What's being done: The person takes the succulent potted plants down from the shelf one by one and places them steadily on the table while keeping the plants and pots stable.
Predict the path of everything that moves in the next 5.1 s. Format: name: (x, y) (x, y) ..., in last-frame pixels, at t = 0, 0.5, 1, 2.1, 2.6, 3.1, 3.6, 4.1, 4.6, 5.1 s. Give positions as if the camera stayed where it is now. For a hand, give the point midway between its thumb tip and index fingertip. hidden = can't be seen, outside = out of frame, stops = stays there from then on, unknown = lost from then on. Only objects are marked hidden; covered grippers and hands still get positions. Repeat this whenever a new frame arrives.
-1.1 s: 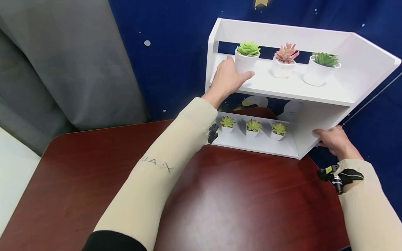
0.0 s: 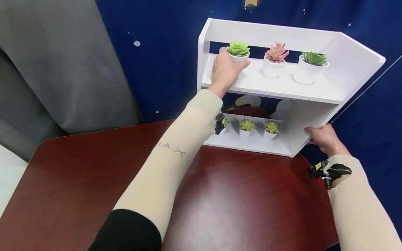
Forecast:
light green succulent in round white pot: (238, 55) (245, 56) (226, 82) (162, 129) (157, 134) (158, 137) stops
left hand: (235, 54) (244, 56) (227, 80) (161, 128) (155, 134) (155, 137) (153, 138) (151, 128) (176, 108) (231, 89)

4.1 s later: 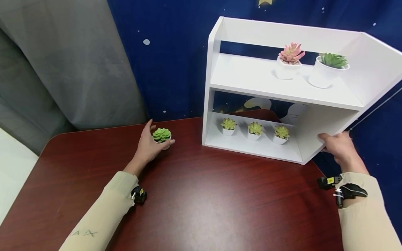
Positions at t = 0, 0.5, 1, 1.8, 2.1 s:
left hand: (157, 128) (183, 109) (241, 91) (277, 65) (280, 63)

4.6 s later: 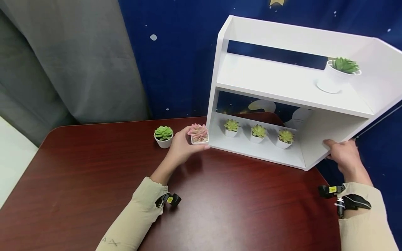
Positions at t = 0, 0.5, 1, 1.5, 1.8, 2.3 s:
pink succulent in square white pot: hidden (191, 138) (187, 137) (179, 136) stops

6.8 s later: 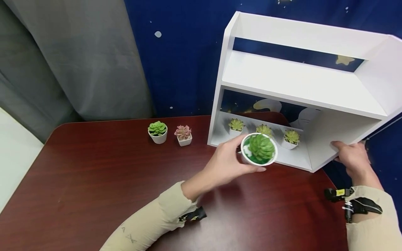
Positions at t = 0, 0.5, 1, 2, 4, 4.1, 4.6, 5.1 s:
dark green succulent in white bucket pot: (258, 150) (205, 153) (176, 140) (131, 133) stops
left hand: (257, 153) (204, 156) (174, 141) (129, 135) (207, 152) (214, 152) (225, 142) (229, 136)

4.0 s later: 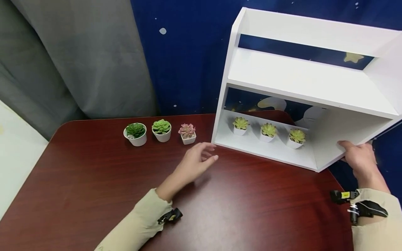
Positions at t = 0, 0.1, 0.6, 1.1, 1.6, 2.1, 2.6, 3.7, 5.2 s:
yellow-green succulent in small white pot: (240, 126) (240, 126) (240, 126) (240, 126) (241, 126) (241, 125) (241, 129) (214, 146) (137, 155)
left hand: (212, 150) (219, 151) (230, 141) (233, 134) (238, 128) (238, 126) (238, 130) (212, 148) (132, 153)

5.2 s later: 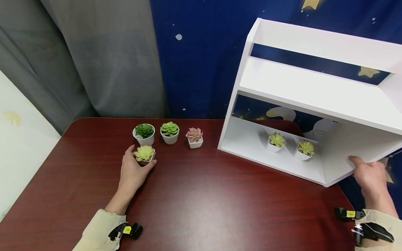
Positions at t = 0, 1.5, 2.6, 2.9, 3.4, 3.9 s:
left hand: (139, 153) (235, 164) (266, 145) (268, 144) stops

